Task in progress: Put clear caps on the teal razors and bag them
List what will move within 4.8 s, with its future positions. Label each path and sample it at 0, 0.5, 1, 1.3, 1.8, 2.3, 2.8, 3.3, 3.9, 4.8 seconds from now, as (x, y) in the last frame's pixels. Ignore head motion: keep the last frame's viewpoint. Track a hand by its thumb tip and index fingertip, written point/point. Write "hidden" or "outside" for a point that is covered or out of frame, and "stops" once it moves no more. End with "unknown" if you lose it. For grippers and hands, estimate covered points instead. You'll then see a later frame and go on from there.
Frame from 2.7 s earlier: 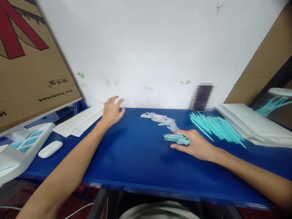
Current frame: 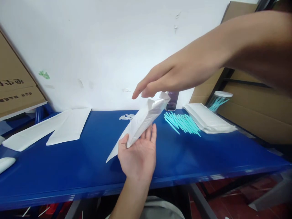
white padded envelope: (139, 125) (196, 117) (203, 116) (206, 116) (201, 114) (201, 115) (196, 116) stops
left hand: (130, 131)/(136, 118) (165, 124)/(181, 121) (199, 130)/(196, 128) (200, 132)/(197, 126) (198, 133)/(194, 127) (192, 130)/(187, 126) (134, 107)/(135, 112) (111, 116)/(113, 114) (115, 120)/(118, 120) (117, 120)/(120, 121)
right hand: (136, 86)/(143, 90) (178, 94)/(180, 95) unknown

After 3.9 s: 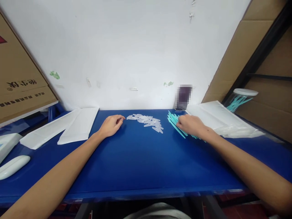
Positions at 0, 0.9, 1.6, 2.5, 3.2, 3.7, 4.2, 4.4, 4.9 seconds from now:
bunch of teal razors: hidden (176, 122) (177, 124) (151, 150) (156, 151) (156, 151) (156, 151) (156, 154) (153, 153)
teal razor: hidden hidden hidden hidden (173, 124) (156, 141) (155, 142) (154, 140) (153, 140)
left hand: (122, 120)/(125, 120) (124, 120)/(127, 121) (131, 126)/(134, 127) (131, 124)/(133, 126) (137, 129)/(139, 130) (137, 126)/(135, 130) (139, 130)/(132, 137) (140, 132)/(141, 131) (147, 153)/(151, 134)
right hand: (180, 122)/(182, 126) (173, 126)/(183, 127) (180, 133)/(186, 133) (158, 156)/(158, 148) (180, 128)/(183, 131) (166, 141)/(170, 145) (160, 149)/(165, 145) (158, 145)/(161, 142) (158, 157)/(160, 151)

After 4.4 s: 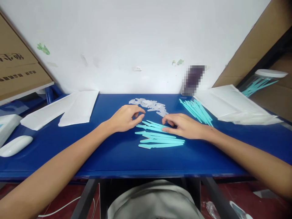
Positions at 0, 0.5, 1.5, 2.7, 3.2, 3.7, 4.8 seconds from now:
bunch of teal razors: (161, 138) (157, 137) (152, 137) (152, 135) (153, 135) (153, 136) (157, 136)
teal razor: (158, 125) (167, 125) stops
left hand: (144, 116)/(145, 116) (151, 137)/(155, 118) unknown
right hand: (163, 130)/(166, 127) (163, 141)/(165, 136) (159, 141)/(158, 138) (159, 137)/(154, 134) (160, 131)/(155, 127) (160, 132)/(155, 129) (187, 104)/(189, 108)

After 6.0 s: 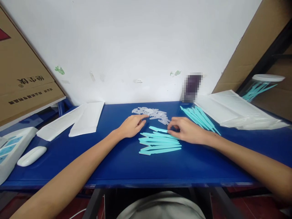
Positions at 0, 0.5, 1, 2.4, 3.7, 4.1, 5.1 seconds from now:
teal razor: (167, 133) (167, 133) (167, 133) (167, 133) (162, 126) (155, 127) (158, 127)
teal razor: (161, 130) (165, 124) (163, 125) (157, 125) (159, 129) stops
clear razor cap: hidden (149, 120) (148, 125) (144, 125) (141, 127) stops
left hand: (146, 120)/(149, 117) (148, 121)/(148, 122) (146, 126)/(144, 127) (141, 125)/(141, 125) (139, 117)/(138, 120) (135, 122)/(136, 122) (144, 129)/(143, 130)
right hand: (168, 131)/(169, 133) (173, 125)/(174, 127) (171, 125)/(174, 128) (171, 125)/(169, 123) (175, 131)/(178, 133) (171, 132)/(175, 133) (174, 129)/(175, 132)

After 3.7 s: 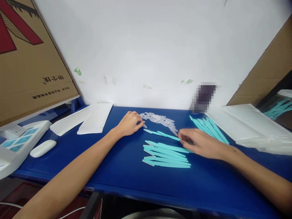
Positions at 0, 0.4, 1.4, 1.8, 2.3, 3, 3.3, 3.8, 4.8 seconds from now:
teal razor: (170, 137) (163, 136) (166, 136) (163, 135) (163, 134) (163, 135) (163, 135) (165, 136) (161, 135)
clear razor cap: (145, 126) (142, 127) (146, 131) (140, 135) (145, 123) (149, 134) (150, 135) (153, 134) (148, 130)
left hand: (145, 123)/(144, 125) (141, 127)/(142, 127) (150, 136)/(148, 136) (140, 137)/(142, 135) (146, 126)/(149, 125) (149, 138)/(147, 139) (151, 138)/(148, 138) (155, 137)/(153, 138) (144, 126)/(144, 126)
right hand: (182, 142)/(186, 145) (178, 143)/(183, 145) (181, 140)/(182, 143) (180, 141)/(180, 143) (180, 137)/(180, 139) (179, 137)/(176, 138) (178, 137)/(175, 138) (177, 138)/(173, 138) (176, 148)/(181, 151)

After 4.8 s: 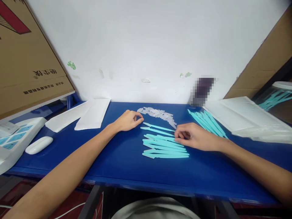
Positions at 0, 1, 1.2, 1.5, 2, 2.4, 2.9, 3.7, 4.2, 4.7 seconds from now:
teal razor: (170, 138) (169, 119) (167, 122) (166, 122) (166, 121) (164, 123) (162, 127) stops
teal razor: hidden (178, 141) (178, 141) (178, 141) (178, 141) (178, 141) (178, 141) (172, 126) (169, 125) (170, 123)
clear razor cap: hidden (139, 119) (139, 118) (145, 117) (148, 118) (152, 121) (148, 122) (148, 122) hidden hidden
clear razor cap: hidden hidden hidden hidden hidden hidden hidden (139, 114) (153, 119) (155, 120)
left hand: (143, 120)/(143, 121) (136, 119)/(138, 120) (136, 119)/(140, 119) (145, 116)/(146, 116) (146, 119)/(145, 119) (155, 123)/(153, 123) (143, 116)/(145, 115) (138, 118)/(140, 118) (150, 121)/(153, 119) (151, 121)/(153, 121)
right hand: (175, 140)/(179, 142) (180, 120)/(183, 125) (179, 123)/(181, 127) (180, 122)/(181, 126) (180, 122)/(181, 125) (177, 125)/(176, 127) (179, 135)/(181, 135) (180, 133)/(185, 135) (179, 130)/(180, 132) (179, 129)/(177, 130)

